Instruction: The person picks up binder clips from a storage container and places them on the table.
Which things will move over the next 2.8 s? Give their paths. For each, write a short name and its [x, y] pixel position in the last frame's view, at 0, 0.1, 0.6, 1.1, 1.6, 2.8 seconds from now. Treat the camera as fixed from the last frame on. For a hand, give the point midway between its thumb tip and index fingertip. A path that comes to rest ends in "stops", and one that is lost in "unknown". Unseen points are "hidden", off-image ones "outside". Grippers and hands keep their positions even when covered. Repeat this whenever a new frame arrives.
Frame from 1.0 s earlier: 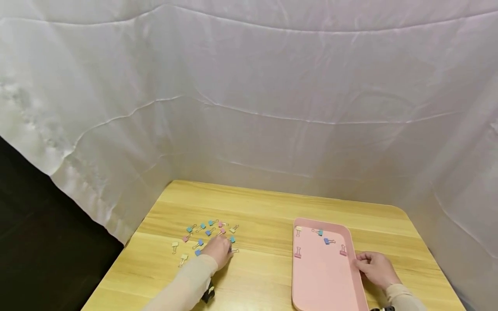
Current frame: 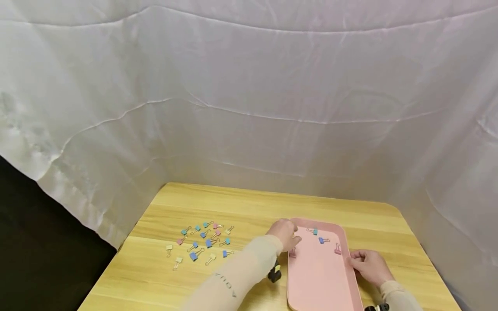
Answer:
left hand: [301, 234] [307, 234] [322, 246] [322, 247] [327, 250] [319, 243]

